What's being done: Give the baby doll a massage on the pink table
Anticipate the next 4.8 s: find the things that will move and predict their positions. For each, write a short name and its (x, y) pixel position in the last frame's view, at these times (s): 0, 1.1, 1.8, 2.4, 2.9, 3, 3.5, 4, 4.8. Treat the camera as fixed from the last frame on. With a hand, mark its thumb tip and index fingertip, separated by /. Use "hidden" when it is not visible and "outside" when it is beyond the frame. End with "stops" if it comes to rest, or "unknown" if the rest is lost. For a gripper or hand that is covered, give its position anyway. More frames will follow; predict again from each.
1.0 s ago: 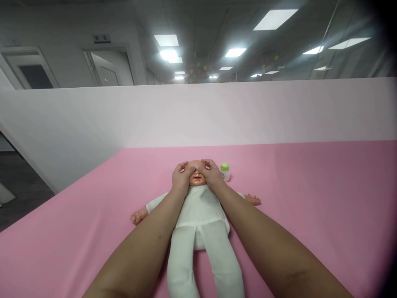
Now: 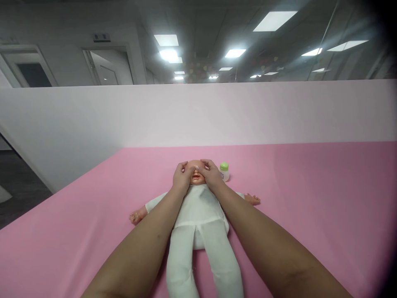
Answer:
right hand: (197, 167)/(200, 161) (195, 168)/(200, 161) (203, 169)/(200, 161) (197, 176)/(203, 163) (198, 179)/(199, 169) (200, 176)/(198, 170) (197, 177)/(200, 173) (198, 177)/(201, 173) (195, 180)/(203, 174)

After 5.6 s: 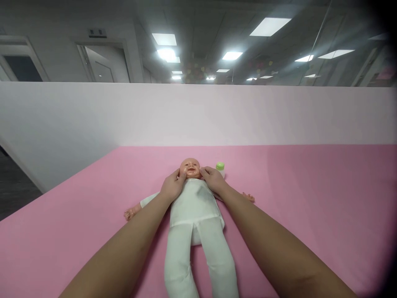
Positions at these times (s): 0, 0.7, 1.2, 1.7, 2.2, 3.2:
right hand: (199, 169)/(198, 172) (196, 173)/(197, 172) (192, 177)/(198, 172) (195, 174)/(198, 173) (195, 174)/(198, 173) (192, 178)/(199, 174)

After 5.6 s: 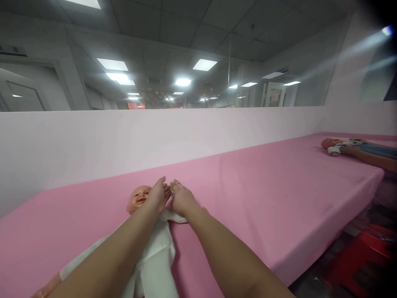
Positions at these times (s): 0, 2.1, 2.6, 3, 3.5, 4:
left hand: (169, 178)/(171, 182) (96, 211)/(122, 203) (97, 217)/(126, 210) (99, 219)/(130, 212) (109, 223)/(132, 216) (111, 220)/(134, 214)
right hand: (174, 198)/(171, 183) outside/(98, 250) (106, 286)/(109, 237) outside/(90, 268) (115, 292)/(118, 245) outside/(98, 263)

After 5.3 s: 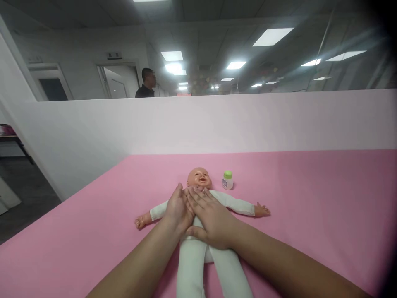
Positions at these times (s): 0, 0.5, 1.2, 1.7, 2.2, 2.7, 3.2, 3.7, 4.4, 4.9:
left hand: (182, 183)/(197, 184) (172, 179)/(187, 177) (195, 189)/(197, 186) (194, 197)/(197, 193) (195, 211)/(206, 209) (206, 216)/(209, 197) (192, 198)/(195, 190) (194, 197)/(198, 191) (212, 228)/(220, 209) (191, 199)/(195, 191)
right hand: (185, 232)/(185, 195) (179, 260)/(175, 207) (208, 218)/(196, 213) (209, 249)/(196, 220) (216, 201)/(209, 191) (216, 204)/(212, 194) (212, 247)/(197, 228) (211, 215)/(205, 196) (218, 198)/(213, 195) (214, 247)/(199, 229)

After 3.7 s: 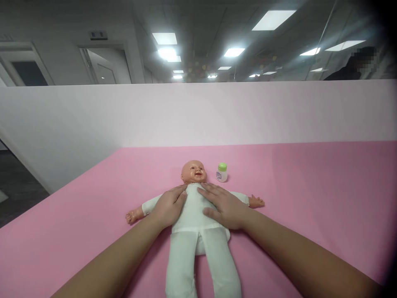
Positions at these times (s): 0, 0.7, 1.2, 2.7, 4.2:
left hand: (187, 191)/(192, 185) (205, 223)/(213, 203) (184, 193)/(188, 185) (194, 198)/(193, 184) (171, 204)/(167, 183)
right hand: (204, 209)/(199, 189) (212, 192)/(207, 188) (206, 243)/(191, 225) (211, 198)/(208, 186) (223, 196)/(231, 193)

